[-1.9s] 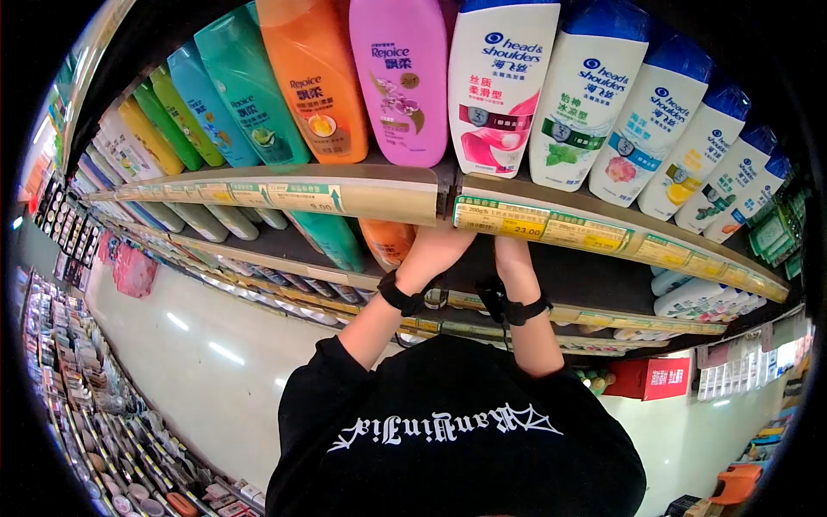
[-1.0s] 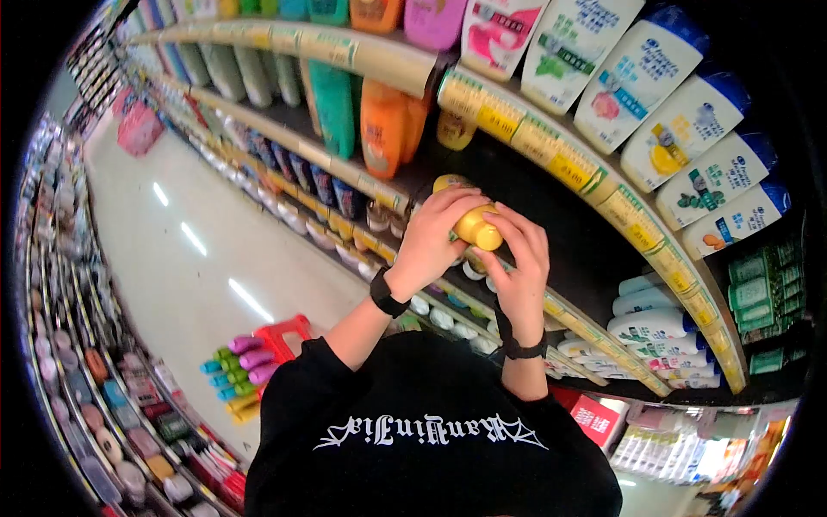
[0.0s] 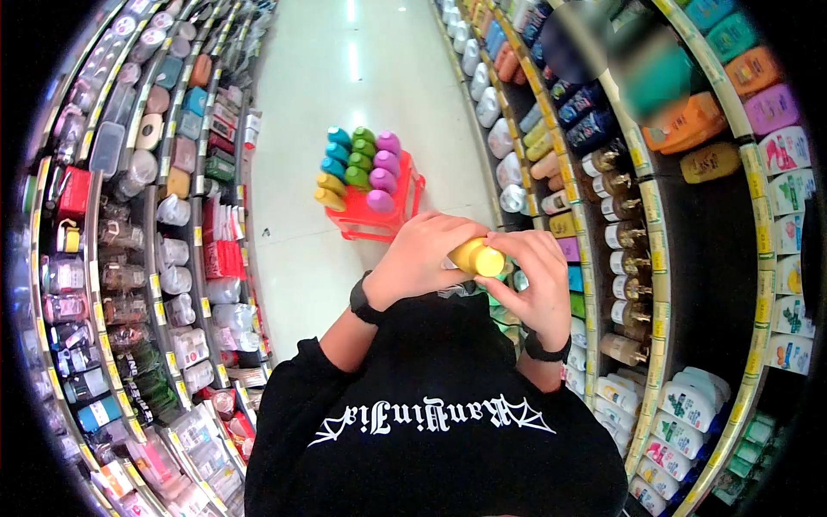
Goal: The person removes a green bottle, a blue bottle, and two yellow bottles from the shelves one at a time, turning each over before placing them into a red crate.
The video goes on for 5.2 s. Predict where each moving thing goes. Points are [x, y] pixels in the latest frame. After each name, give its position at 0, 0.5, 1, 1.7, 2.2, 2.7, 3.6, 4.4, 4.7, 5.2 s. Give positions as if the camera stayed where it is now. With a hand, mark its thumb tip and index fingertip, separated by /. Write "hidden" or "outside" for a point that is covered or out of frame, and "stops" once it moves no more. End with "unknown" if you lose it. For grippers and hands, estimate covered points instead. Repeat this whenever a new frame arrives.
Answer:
yellow shampoo bottle: [474, 257] [326, 255] [320, 216] [349, 193] stops
left hand: [473, 273]/[485, 236] [316, 279]/[313, 238] [298, 240]/[292, 205] [349, 199]/[343, 189] [352, 198]/[343, 188] [295, 175]/[299, 162] [263, 265]/[281, 244] [438, 336]/[466, 317] [519, 356]/[543, 338] [580, 317]/[571, 319]
right hand: [482, 274]/[494, 244] [300, 270]/[301, 244] [300, 221]/[303, 200] [346, 190]/[346, 179] [350, 186]/[350, 181] [346, 151]/[351, 146] [333, 283]/[331, 283] [500, 368]/[506, 368] [561, 401]/[562, 400] [598, 376]/[597, 377]

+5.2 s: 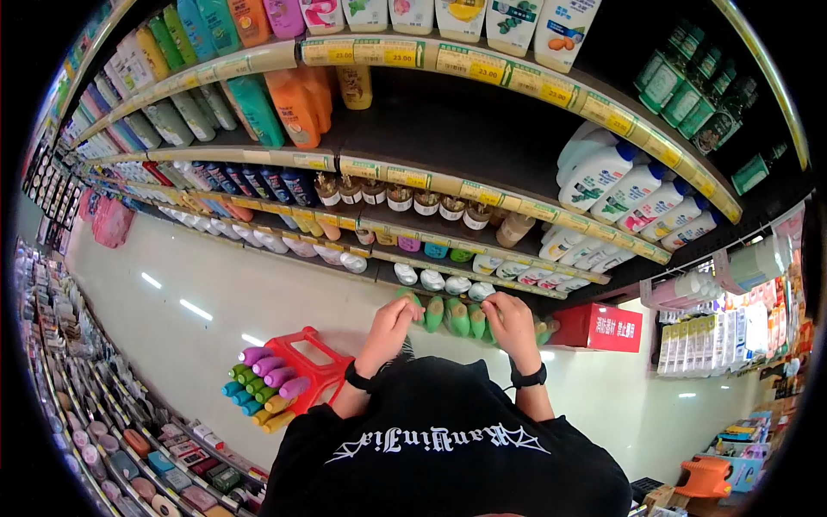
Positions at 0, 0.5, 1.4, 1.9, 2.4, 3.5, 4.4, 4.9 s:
yellow shampoo bottle: [354, 85] [354, 85] [363, 102] [369, 113] [419, 190] [288, 416] [285, 424] [288, 415]
left hand: [412, 308]/[412, 315] [335, 119]/[347, 116] [357, 73]/[358, 64] [373, 130]/[367, 99] [413, 213]/[418, 177] [300, 422]/[281, 405] [299, 430]/[279, 426] [301, 417]/[282, 418]
right hand: [485, 306]/[488, 305] [399, 127]/[396, 126] [370, 71]/[377, 62] [369, 119]/[366, 94] [441, 232]/[424, 196] [283, 433]/[269, 419] [286, 430]/[277, 421] [285, 421]/[279, 412]

